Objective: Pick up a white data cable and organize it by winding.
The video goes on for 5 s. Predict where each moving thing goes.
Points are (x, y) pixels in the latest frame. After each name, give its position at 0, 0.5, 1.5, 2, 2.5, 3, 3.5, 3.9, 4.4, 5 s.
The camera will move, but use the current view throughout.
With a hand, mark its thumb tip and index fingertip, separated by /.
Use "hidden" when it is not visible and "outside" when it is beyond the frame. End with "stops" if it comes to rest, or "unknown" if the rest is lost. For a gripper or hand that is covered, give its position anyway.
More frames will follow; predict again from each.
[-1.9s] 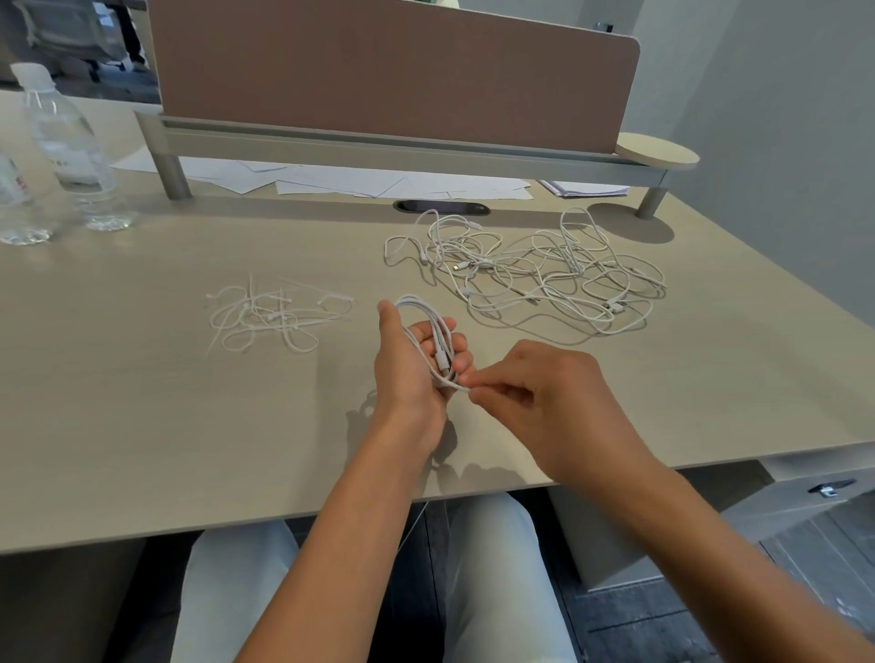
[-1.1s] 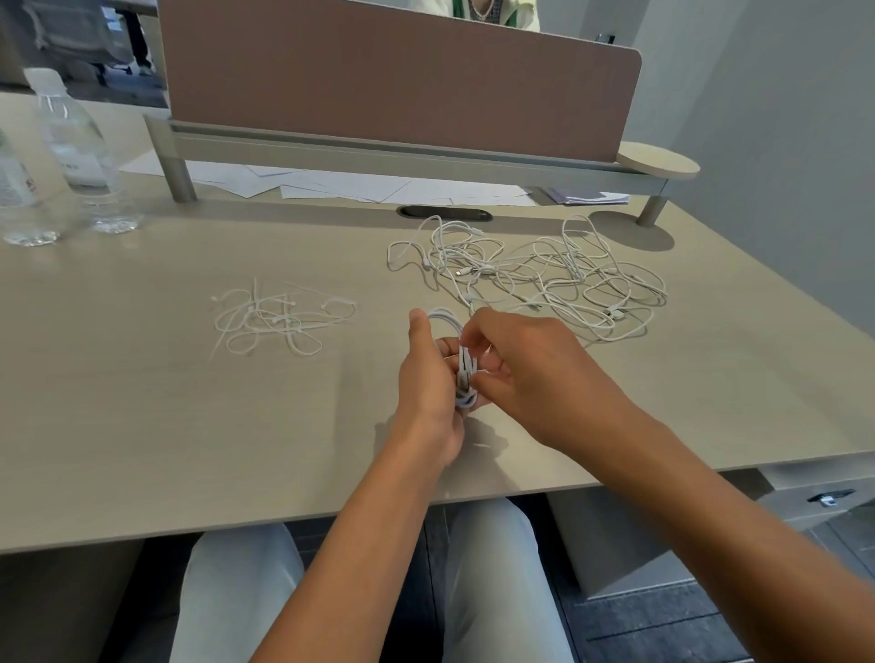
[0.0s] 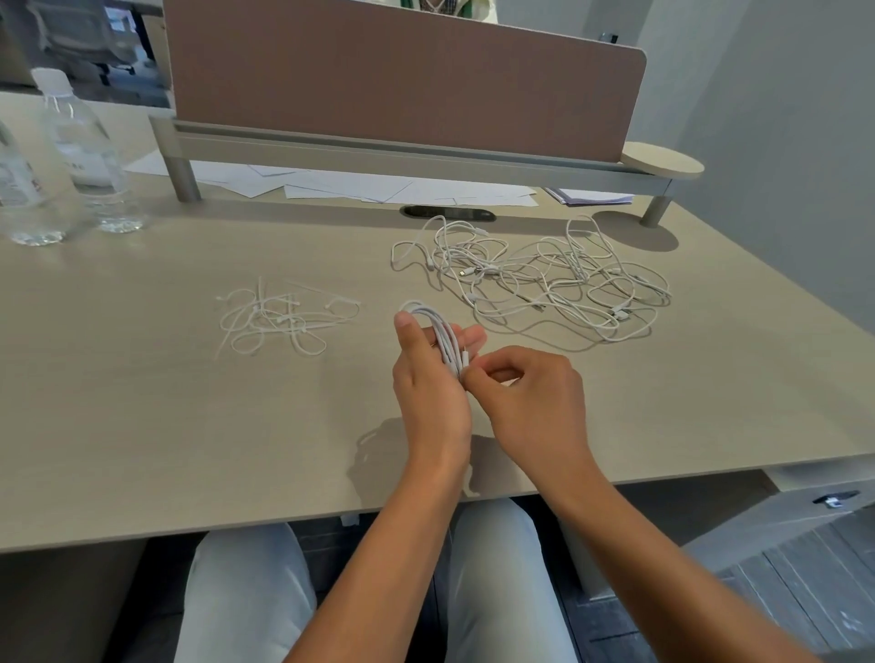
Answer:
coiled white data cable: (446, 342) (446, 339) (340, 380) (284, 374) (341, 345) (399, 318) (437, 326) (457, 344) (450, 336) (451, 359)
white zip tie: (331, 295) (331, 295) (331, 295) (345, 297) (419, 301) (493, 347) (468, 335) (471, 334) (440, 328) (420, 335)
left hand: (400, 318)/(465, 327) (406, 316)/(470, 333) (293, 340)/(363, 366) (247, 337)/(311, 360) (302, 300)/(368, 338) (369, 278)/(424, 322) (424, 288)/(445, 330) (450, 299)/(478, 324) (443, 298)/(476, 297) (452, 322)/(438, 369)
right hand: (467, 369)/(465, 373) (466, 373)/(457, 350) (413, 312)/(412, 319) (358, 289)/(353, 294) (453, 311)/(460, 344) (506, 337)/(539, 371) (483, 329)/(511, 356) (487, 328)/(511, 341) (496, 289)/(475, 305) (403, 307)/(400, 321)

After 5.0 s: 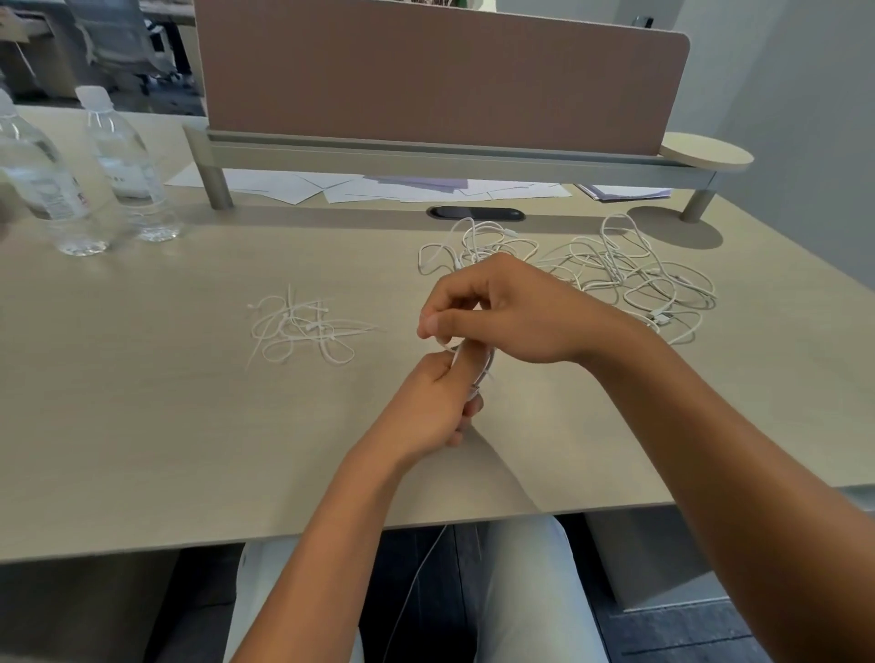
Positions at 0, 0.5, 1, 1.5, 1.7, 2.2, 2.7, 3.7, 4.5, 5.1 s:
coiled white data cable: (483, 372) (483, 375) (474, 388) (484, 381) (495, 384) (500, 379) (494, 362) (490, 377) (495, 397) (534, 412)
white zip tie: (451, 349) (436, 354) (475, 361) (492, 365) (500, 356) (517, 354) (496, 369) (504, 368) (520, 391) (530, 398)
left hand: (483, 333)/(469, 381) (467, 328)/(507, 365) (466, 327)/(507, 376) (470, 319)/(519, 372) (484, 324)/(535, 368) (484, 320)/(545, 361) (481, 319)/(515, 370) (496, 382)/(514, 383) (503, 411)/(535, 412) (534, 446)/(543, 448)
right hand: (434, 320)/(430, 333) (469, 273)/(444, 280) (492, 370)/(487, 351) (498, 361)/(498, 351) (508, 346)/(511, 335) (504, 359)/(503, 351) (546, 357)/(527, 330) (511, 370)/(526, 383) (513, 382)/(513, 385) (515, 386)/(511, 393)

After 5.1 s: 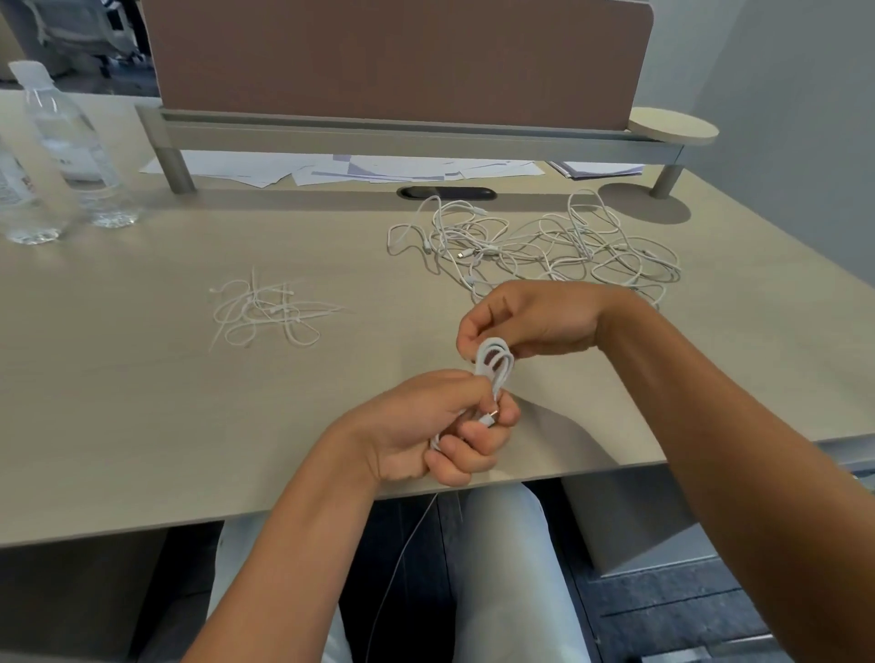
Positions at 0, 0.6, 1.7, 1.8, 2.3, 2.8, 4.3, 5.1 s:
coiled white data cable: (489, 383) (461, 383) (480, 380) (480, 379) (478, 375) (484, 379) (476, 384) (489, 398)
white zip tie: (479, 366) (472, 350) (487, 360) (487, 362) (486, 365) (491, 368) (485, 376) (490, 384)
left hand: (490, 415)/(498, 417) (484, 371)/(497, 379) (491, 375)/(516, 376) (490, 375)/(509, 374) (492, 379)/(512, 373) (480, 359)/(467, 352) (462, 407)/(472, 388) (480, 383)/(485, 378)
right hand: (475, 359)/(470, 366) (469, 334)/(465, 334) (516, 356)/(496, 355) (518, 359)/(493, 358) (486, 384)/(490, 375) (502, 364)/(503, 373) (493, 371)/(505, 385) (496, 386)/(503, 394)

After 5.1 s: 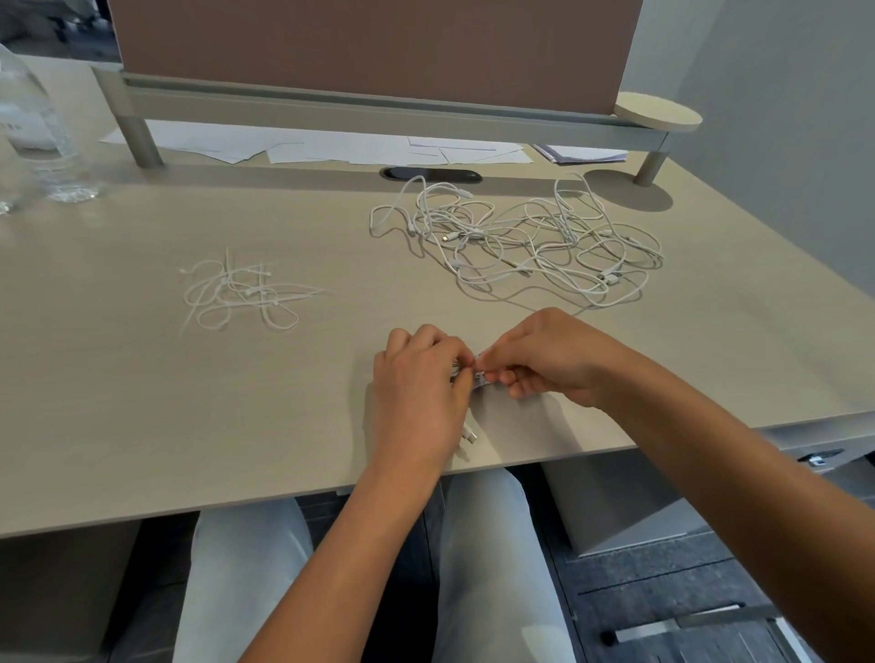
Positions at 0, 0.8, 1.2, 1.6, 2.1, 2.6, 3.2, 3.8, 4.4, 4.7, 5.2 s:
coiled white data cable: (474, 383) (483, 382) (483, 411) (474, 411) (459, 399) stops
white zip tie: (476, 369) (475, 366) (470, 379) (473, 391) (465, 384) stops
left hand: (466, 368)/(470, 363) (463, 369)/(466, 371) (460, 386)/(464, 385) (458, 383)/(464, 386) (449, 386)/(456, 379) (452, 377)/(458, 373) (441, 378)/(454, 364) (435, 376)/(452, 369) (442, 380)/(456, 370) stops
right hand: (482, 370)/(488, 379) (491, 351)/(483, 352) (488, 366)/(478, 364) (497, 365)/(487, 363) (487, 380)/(477, 375) (480, 381)/(472, 371) (484, 375)/(463, 374) (474, 390)/(471, 391) stops

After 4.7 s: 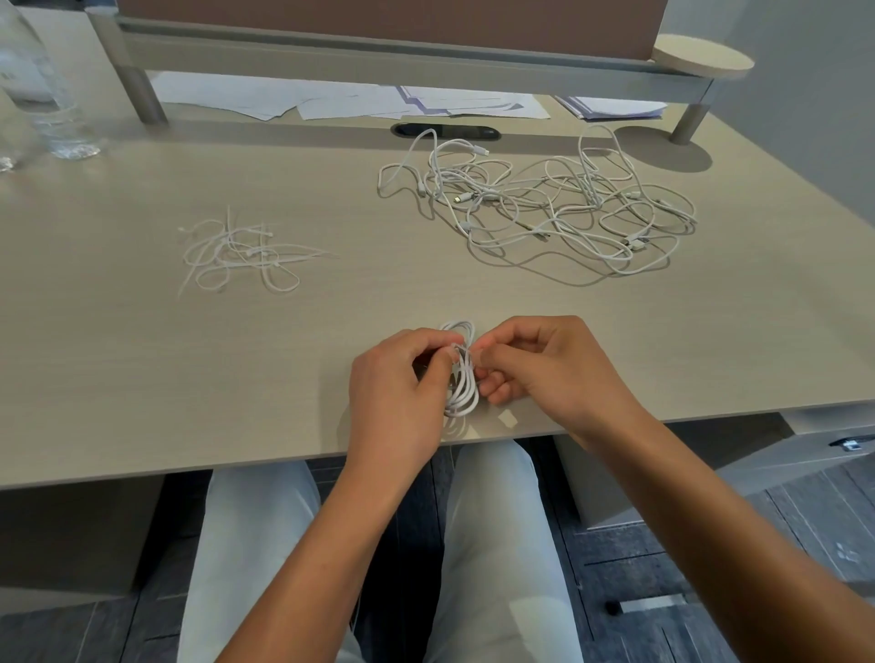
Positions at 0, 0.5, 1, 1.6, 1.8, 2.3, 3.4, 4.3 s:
coiled white data cable: (462, 372) (462, 370) (461, 372) (465, 374) (467, 377) (468, 373) (471, 377) (481, 384)
white zip tie: (463, 350) (463, 348) (463, 350) (466, 352) (470, 353) (471, 357) (464, 353) (472, 365)
left hand: (446, 347)/(462, 336) (446, 347)/(461, 336) (447, 349)/(463, 339) (453, 354)/(466, 341) (458, 353)/(470, 340) (459, 359)/(468, 355) (423, 347)/(436, 348) (459, 358)/(467, 381)
right hand: (481, 359)/(476, 357) (481, 360)/(475, 360) (479, 359)/(476, 361) (480, 360)/(476, 362) (480, 362)/(477, 364) (484, 361)/(480, 361) (481, 356)/(481, 361) (483, 377)/(482, 369)

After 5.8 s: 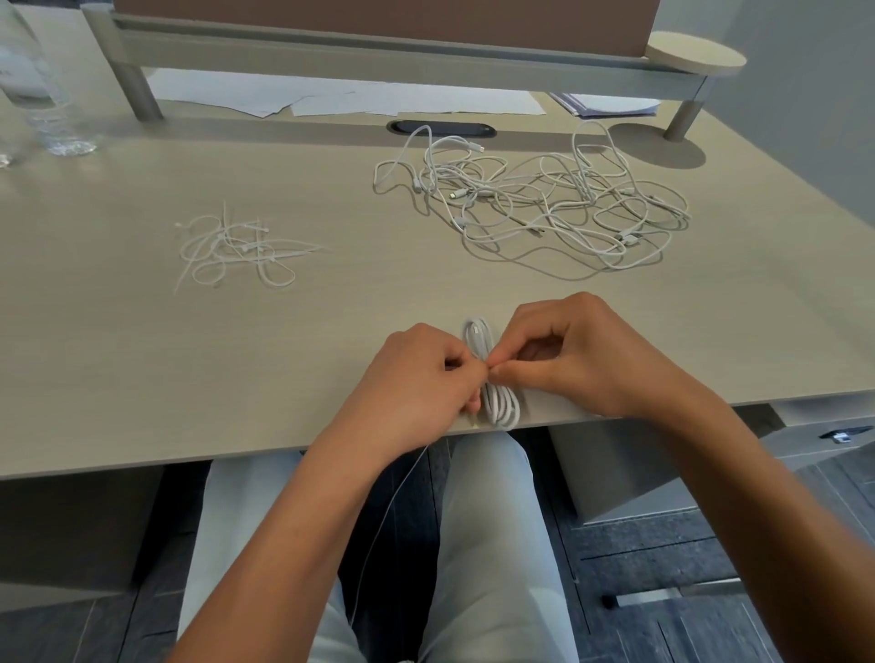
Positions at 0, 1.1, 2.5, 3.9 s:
coiled white data cable: (491, 375) (491, 387) (474, 393) (263, 151)
white zip tie: (488, 368) (488, 378) (463, 386) (240, 132)
left hand: (471, 368)/(477, 402) (474, 360)/(469, 394) (452, 376)/(453, 399) (293, 278)/(295, 283)
right hand: (496, 372)/(497, 366) (496, 385)/(496, 380) (470, 392)/(483, 391) (263, 155)/(269, 156)

